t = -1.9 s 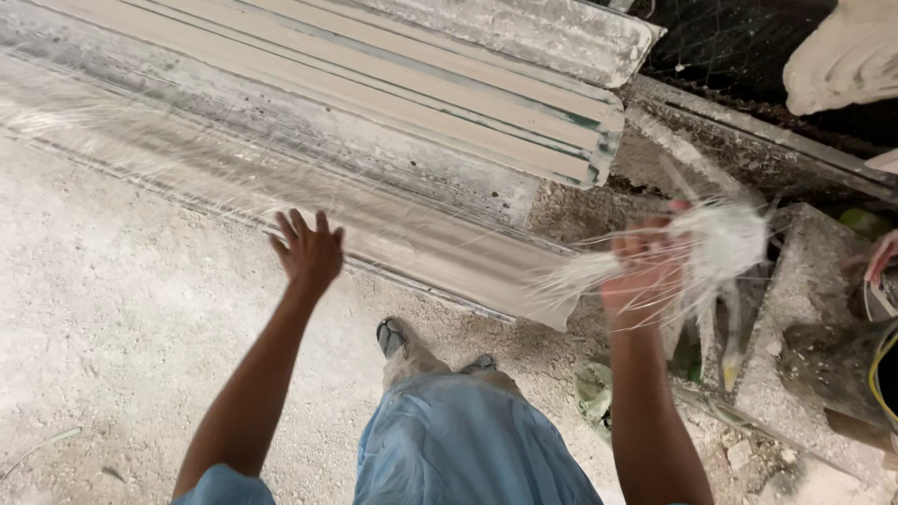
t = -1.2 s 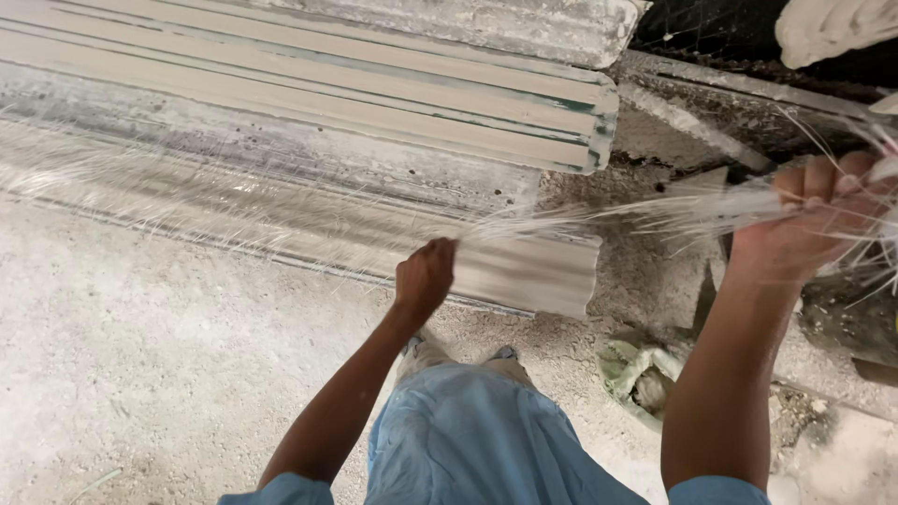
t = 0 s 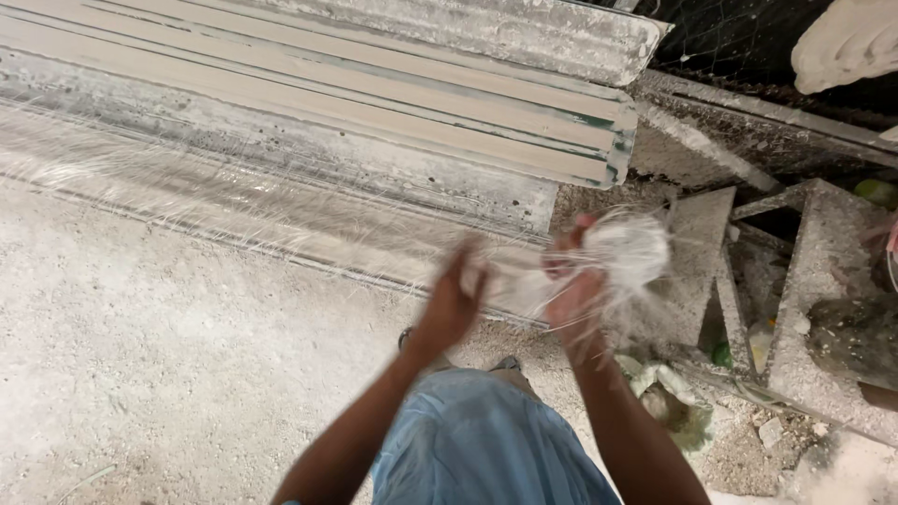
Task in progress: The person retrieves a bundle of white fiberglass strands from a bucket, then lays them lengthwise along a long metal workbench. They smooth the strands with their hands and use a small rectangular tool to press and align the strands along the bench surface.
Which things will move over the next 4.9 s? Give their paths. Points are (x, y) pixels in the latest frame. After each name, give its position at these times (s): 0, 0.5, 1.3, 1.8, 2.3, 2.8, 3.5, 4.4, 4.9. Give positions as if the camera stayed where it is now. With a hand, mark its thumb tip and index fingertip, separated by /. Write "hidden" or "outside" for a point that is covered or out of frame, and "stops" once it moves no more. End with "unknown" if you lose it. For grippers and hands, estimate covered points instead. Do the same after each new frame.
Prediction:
bundle of white fiberglass strands: (613, 255) (895, 245) (714, 298) outside (746, 309) outside (670, 309) (738, 327) (587, 270)
left hand: (474, 265)/(464, 238) (518, 278)/(513, 282) (576, 303)/(577, 308) (564, 264)/(548, 267) (600, 301)/(597, 307) (537, 303)/(526, 299) (621, 333)/(626, 316) (602, 302)/(591, 256) (560, 312)/(561, 256)
right hand: (611, 242)/(584, 222) outside (714, 291)/(706, 260) outside (737, 292)/(719, 289) outside (649, 308)/(646, 277) (743, 303)/(736, 305) (555, 271)/(545, 267)

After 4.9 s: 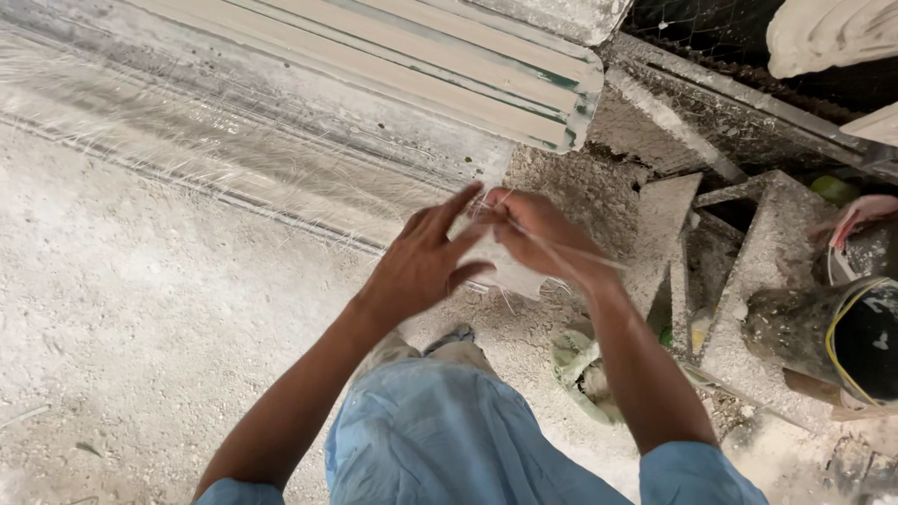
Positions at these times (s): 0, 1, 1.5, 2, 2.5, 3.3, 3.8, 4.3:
bundle of white fiberglass strands: (526, 231) (581, 175) hidden hidden hidden hidden hidden hidden
left hand: (488, 270)/(493, 210) (329, 173)/(341, 152) (275, 160)/(262, 110) (113, 91)/(123, 79) (70, 56)/(77, 58) outside outside outside
right hand: (493, 229)/(485, 225) (615, 159)/(604, 152) (354, 143)/(351, 143) (258, 110)/(268, 105) (149, 6)/(164, 11) outside outside outside

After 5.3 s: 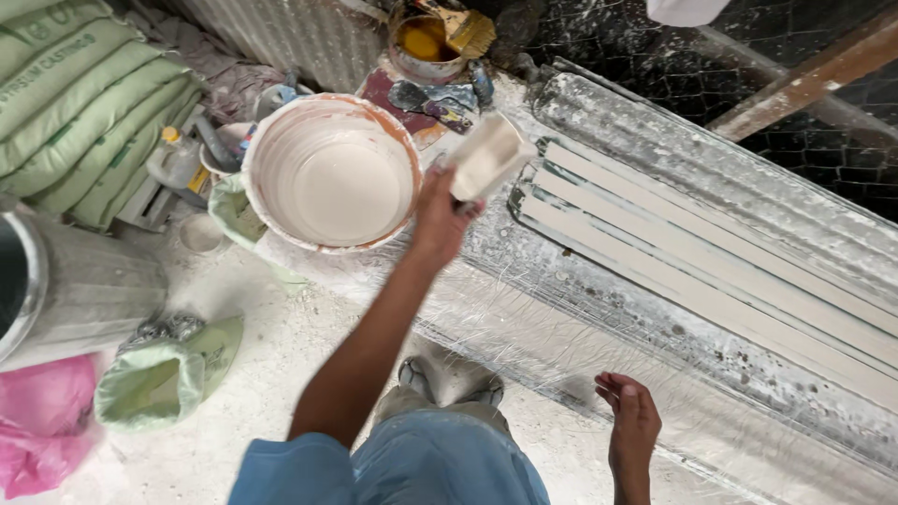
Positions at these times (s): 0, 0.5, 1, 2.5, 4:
small rectangular plastic scoop: (487, 157) (333, 168) (357, 195) (423, 263) (885, 480)
left hand: (447, 168)/(454, 161) (341, 183)/(329, 147) (336, 191)/(336, 182) (402, 261)/(403, 244) (863, 471)/(870, 451)
right hand: (630, 388)/(614, 379) (571, 349)/(561, 343) (580, 371)/(570, 364) (639, 487)/(627, 474) outside

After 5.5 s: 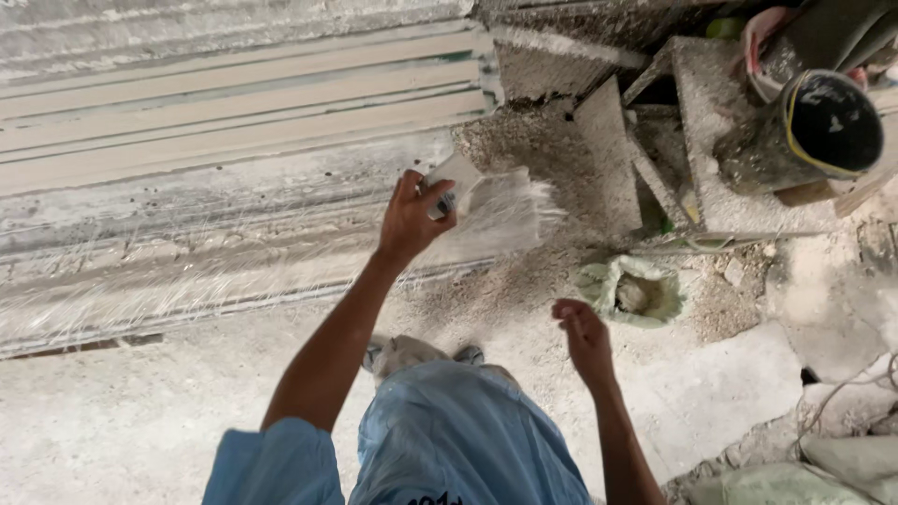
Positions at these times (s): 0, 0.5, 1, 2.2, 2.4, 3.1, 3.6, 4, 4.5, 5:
small rectangular plastic scoop: (452, 182) (511, 204) (432, 229) outside outside outside outside outside outside outside
left hand: (455, 213)/(452, 183) (514, 225)/(506, 196) (436, 240)/(420, 215) outside outside outside outside outside outside outside
right hand: (569, 309)/(560, 303) (568, 303)/(558, 298) (529, 276)/(520, 274) outside outside outside outside outside outside outside

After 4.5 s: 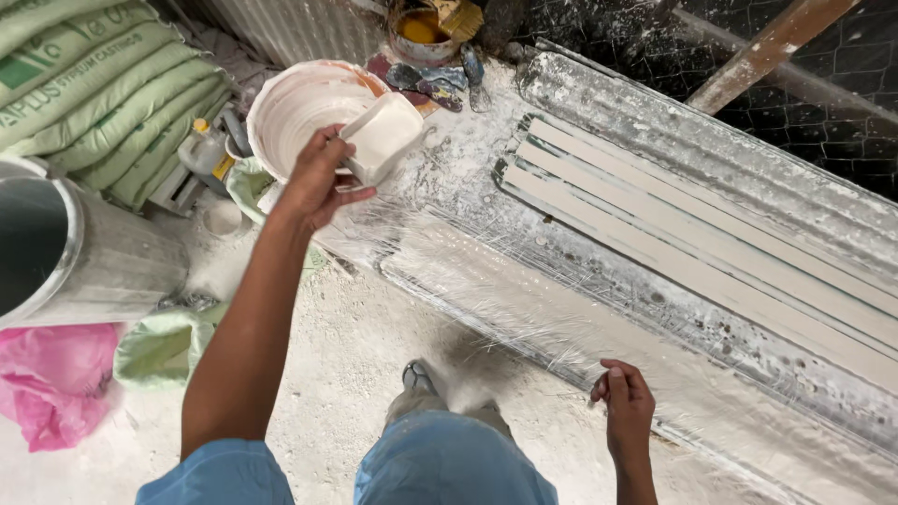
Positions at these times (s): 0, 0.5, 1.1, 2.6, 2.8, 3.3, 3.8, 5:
small rectangular plastic scoop: (380, 137) (405, 245) (406, 251) (863, 471) outside outside outside outside
left hand: (352, 153)/(352, 134) (382, 248)/(378, 236) (392, 249)/(388, 233) (816, 461)/(826, 429) outside outside outside outside
right hand: (614, 369)/(602, 364) (650, 442)/(638, 432) (625, 483)/(617, 471) outside outside outside outside outside

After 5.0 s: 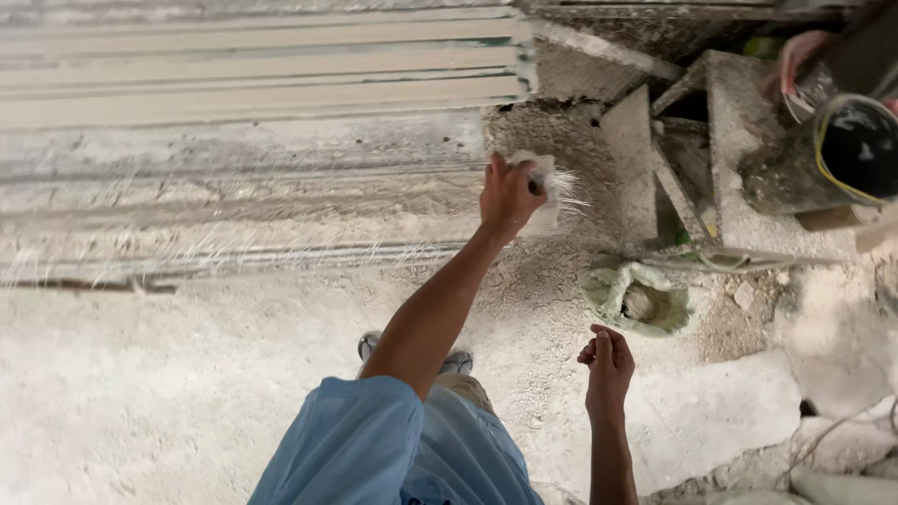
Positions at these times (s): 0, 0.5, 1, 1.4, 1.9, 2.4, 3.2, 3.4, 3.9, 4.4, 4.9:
small rectangular plastic scoop: (533, 174) (278, 203) outside outside outside outside outside stops
left hand: (549, 191)/(533, 158) (304, 211)/(280, 187) (72, 228)/(35, 206) outside outside outside outside outside outside outside outside
right hand: (604, 334)/(593, 328) (499, 282)/(490, 281) (236, 247)/(242, 251) (85, 231)/(98, 234) outside outside outside outside outside outside outside

